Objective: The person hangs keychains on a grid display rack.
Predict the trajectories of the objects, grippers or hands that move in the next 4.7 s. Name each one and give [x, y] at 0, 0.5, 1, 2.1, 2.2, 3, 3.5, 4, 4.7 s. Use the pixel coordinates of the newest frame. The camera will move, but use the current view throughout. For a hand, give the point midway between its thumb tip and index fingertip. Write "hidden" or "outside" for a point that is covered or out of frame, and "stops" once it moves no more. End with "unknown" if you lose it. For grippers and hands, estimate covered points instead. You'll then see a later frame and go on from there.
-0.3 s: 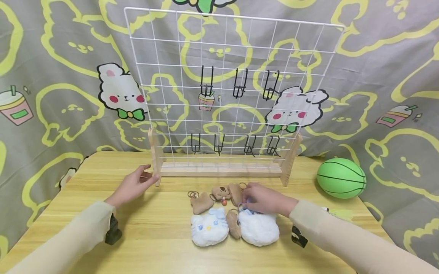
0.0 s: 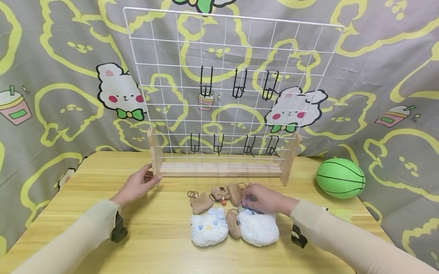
purple plush bunny keychain: [250, 209] [253, 205] [255, 204] [234, 168] [230, 161] [201, 121] [199, 121] [202, 119] [205, 116]
right hand: [245, 206] [248, 197] [251, 190] [230, 140] [227, 133] [210, 90] [208, 93] [212, 98] [229, 137]

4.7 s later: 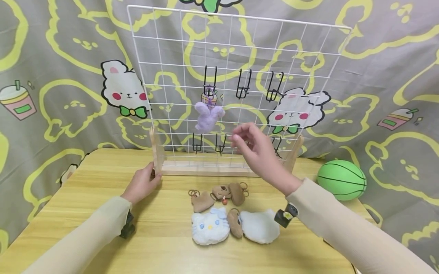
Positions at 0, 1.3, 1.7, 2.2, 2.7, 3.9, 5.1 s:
white plush cat keychain: [259, 227] [259, 227] [261, 230] [262, 230] [263, 228] [250, 174] [235, 126]
right hand: [233, 136] [257, 219] [256, 219] [258, 215] [257, 212] [255, 148] [249, 95]

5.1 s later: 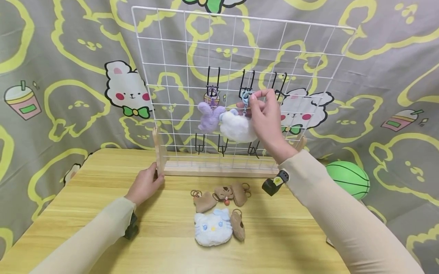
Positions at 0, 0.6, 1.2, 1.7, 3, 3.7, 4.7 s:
right hand: [252, 96] [258, 108] [273, 139] [244, 194] [235, 216] [237, 212] [247, 198]

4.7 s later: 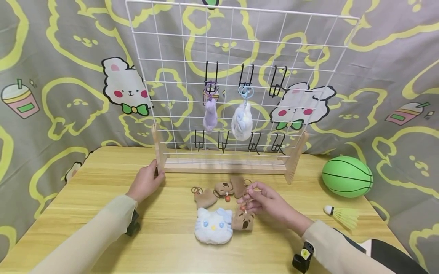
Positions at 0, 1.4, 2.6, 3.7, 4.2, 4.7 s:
brown plush capybara keychain: [243, 220] [275, 119] [273, 115] stops
white plush cat keychain: [213, 227] [213, 227] [213, 227] [213, 227] [213, 227] [210, 242]
right hand: [248, 195] [293, 86] [294, 100] [230, 206] [212, 214] [216, 222]

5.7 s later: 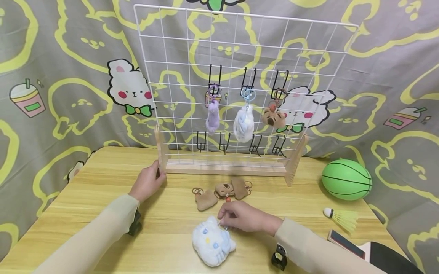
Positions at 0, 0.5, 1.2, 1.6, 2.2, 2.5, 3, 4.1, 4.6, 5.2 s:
white plush cat keychain: [213, 242] [213, 243] [209, 233] [207, 203] [196, 173] [195, 171] [198, 169] stops
brown plush capybara keychain: [206, 200] [206, 200] [206, 200] [206, 200] [206, 200] [206, 200] [206, 200] [206, 200] [208, 209] [210, 216]
right hand: [221, 226] [223, 217] [217, 201] [213, 173] [203, 150] [202, 151] [204, 158] [206, 193] [206, 200] [204, 204]

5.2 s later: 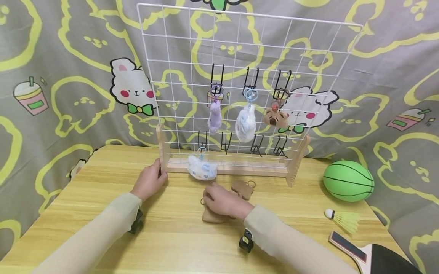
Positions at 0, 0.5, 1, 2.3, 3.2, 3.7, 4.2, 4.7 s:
brown plush capybara keychain: [211, 215] [212, 216] [215, 217] [226, 177] [222, 167] stops
right hand: [204, 203] [204, 208] [207, 204] [230, 156] [231, 154] [235, 164] [235, 187] [237, 207]

